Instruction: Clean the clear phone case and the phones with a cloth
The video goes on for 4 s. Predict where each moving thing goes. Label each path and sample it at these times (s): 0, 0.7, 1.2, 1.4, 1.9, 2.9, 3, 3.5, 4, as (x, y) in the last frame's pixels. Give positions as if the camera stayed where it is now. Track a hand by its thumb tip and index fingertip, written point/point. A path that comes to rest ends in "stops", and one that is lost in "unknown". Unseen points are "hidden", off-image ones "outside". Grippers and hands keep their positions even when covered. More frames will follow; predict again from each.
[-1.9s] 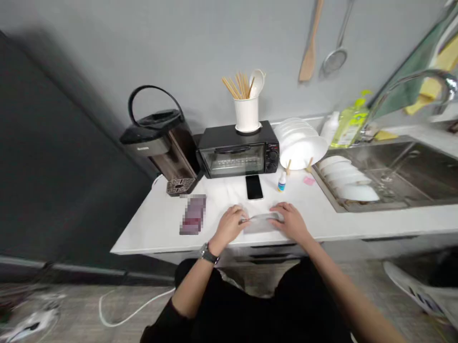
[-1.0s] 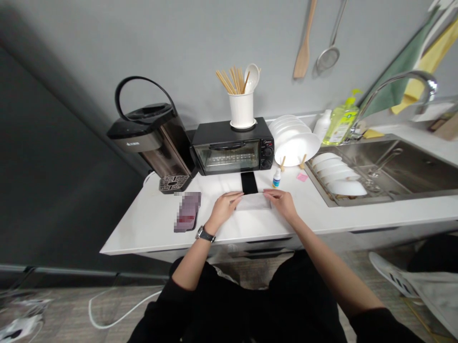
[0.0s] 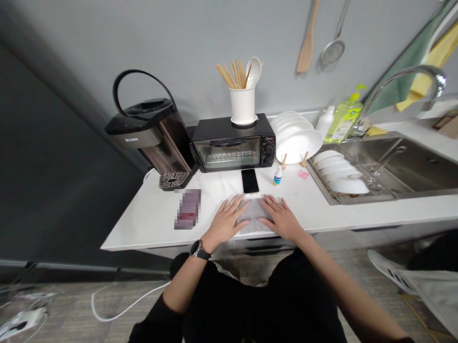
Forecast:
small spray bottle: (278, 176) (252, 227) (306, 218) (295, 218) (264, 207) (269, 219) (270, 227) (292, 175) (287, 174)
left hand: (247, 223)/(249, 203) (248, 222)/(248, 220) (225, 201)/(227, 213) (223, 199)/(227, 211) (223, 199)/(226, 211) (260, 220)/(254, 221) (269, 225)/(260, 227) (247, 225)/(246, 214) (241, 203)/(237, 195)
right hand: (260, 220)/(258, 201) (241, 235)/(240, 232) (308, 204)/(294, 204) (292, 204)/(278, 196) (262, 211)/(254, 202) (269, 226)/(260, 210) (268, 232)/(258, 217) (285, 181)/(293, 163) (288, 181)/(300, 169)

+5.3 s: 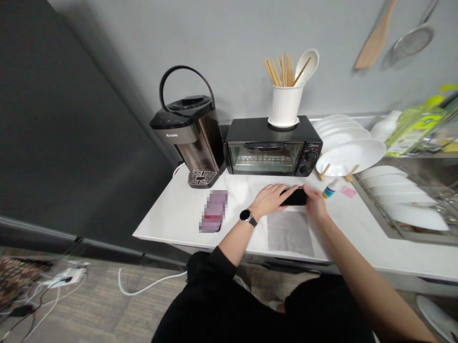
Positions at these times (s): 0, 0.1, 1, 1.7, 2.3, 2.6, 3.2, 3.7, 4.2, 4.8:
grey cleaning cloth: (290, 232) (290, 232) (290, 232) (290, 232) (290, 232) (290, 232) (290, 232) (306, 230) (291, 221) (294, 222)
black smartphone: (294, 196) (294, 196) (289, 188) (284, 188) (272, 185) (283, 188) (289, 194) (285, 192) stops
clear phone case: (294, 197) (294, 197) (290, 189) (291, 193) (302, 202) (302, 204) (297, 205) (261, 219) (277, 226) (279, 226)
left hand: (286, 206)/(297, 186) (287, 206)/(297, 187) (290, 198)/(283, 173) (294, 198)/(285, 177) (277, 196)/(278, 178) (287, 200)/(288, 185) (285, 202)/(283, 189) (253, 221)/(256, 208) (287, 238)/(276, 206) (283, 238)/(274, 204)
right hand: (303, 185)/(298, 192) (304, 185)/(298, 192) (305, 181)/(297, 186) (303, 181)/(297, 181) (317, 181)/(306, 180) (316, 180)/(306, 181) (309, 184)/(302, 185) (317, 222)/(319, 225) (284, 236)/(279, 221) (292, 247)/(283, 235)

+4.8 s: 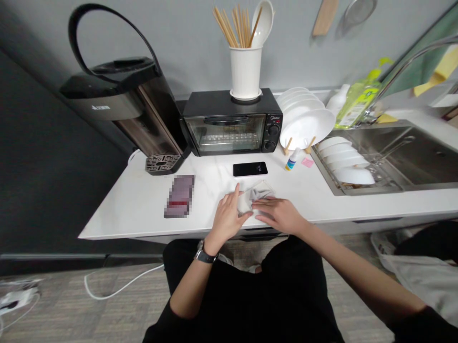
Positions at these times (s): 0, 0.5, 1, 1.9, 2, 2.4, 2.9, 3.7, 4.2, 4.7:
grey cleaning cloth: (258, 195) (247, 203) (244, 205) (263, 194) (248, 203) (275, 195) (279, 197) (247, 208) (254, 201) (266, 195)
clear phone case: (245, 202) (257, 197) (258, 199) (250, 202) (259, 200) (255, 203) (256, 202) (261, 201) (262, 199) (252, 203)
left hand: (250, 212)/(239, 182) (248, 214)/(240, 183) (247, 217)/(239, 184) (250, 218)/(244, 184) (249, 217)/(242, 184) (251, 219)/(248, 185) stops
right hand: (257, 218)/(250, 209) (242, 227)/(239, 215) (235, 233)/(234, 216) (252, 214)/(253, 197) (236, 226)/(238, 207) (265, 210)/(262, 200) (274, 210)/(269, 204) (238, 228)/(239, 208) (246, 220)/(246, 204) (257, 215)/(255, 200)

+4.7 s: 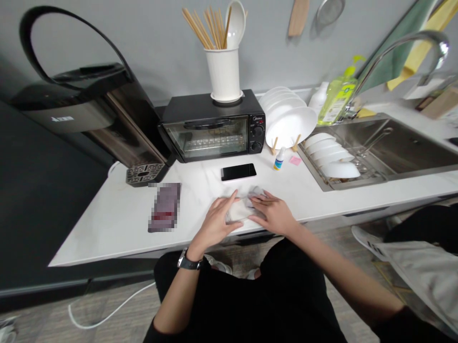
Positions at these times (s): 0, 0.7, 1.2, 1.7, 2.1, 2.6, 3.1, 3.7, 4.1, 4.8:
grey cleaning cloth: (255, 198) (236, 211) (236, 210) (240, 207) (263, 197) (266, 197) (266, 201) (263, 196) (250, 204) (264, 198)
clear phone case: (242, 208) (252, 205) (251, 203) (252, 202) (245, 206) (246, 206) (245, 208) (245, 205) (238, 210) (245, 208)
right hand: (247, 220)/(245, 204) (228, 241)/(231, 229) (228, 239)/(227, 220) (230, 232)/(231, 214) (252, 215)/(250, 203) (259, 213)/(256, 205) (263, 215)/(257, 210) (255, 213)/(253, 205) (250, 226)/(244, 218) (262, 218)/(258, 206)

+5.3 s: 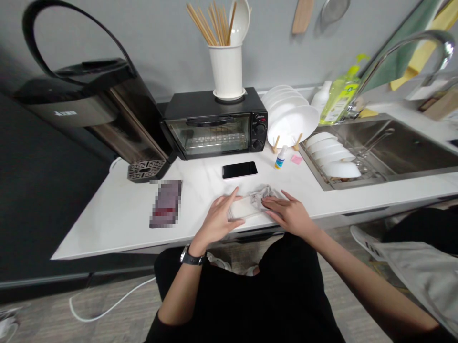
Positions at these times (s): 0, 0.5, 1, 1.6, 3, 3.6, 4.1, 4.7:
grey cleaning cloth: (263, 197) (259, 201) (252, 205) (255, 203) (244, 206) (240, 208) (247, 205) (239, 209)
clear phone case: (245, 206) (244, 208) (239, 210) (240, 210) (258, 202) stops
right hand: (266, 213)/(259, 205) (263, 220)/(255, 212) (255, 226)/(246, 217) (261, 222)/(253, 216) (237, 233)/(236, 211) (234, 241)/(232, 216) (239, 232)/(238, 208) (230, 236)/(229, 214)

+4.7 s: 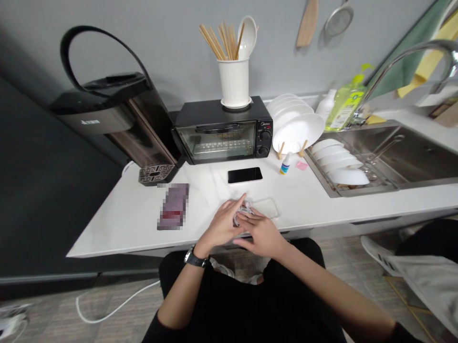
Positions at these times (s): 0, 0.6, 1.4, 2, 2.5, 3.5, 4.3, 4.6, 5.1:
grey cleaning cloth: (243, 213) (245, 212) (272, 206) (270, 206) (268, 207) (252, 213) (263, 206) (252, 215) (247, 215)
clear phone case: (261, 210) (261, 210) (252, 213) (251, 212) (249, 213) (251, 212) (248, 213) (258, 213) (263, 212)
right hand: (235, 241)/(234, 219) (236, 243)/(234, 223) (274, 221)/(266, 214) (272, 223)/(264, 210) (271, 226)/(262, 214) (254, 235)/(247, 225) (255, 228)/(251, 209) (256, 238)/(248, 228) (245, 243)/(239, 229)

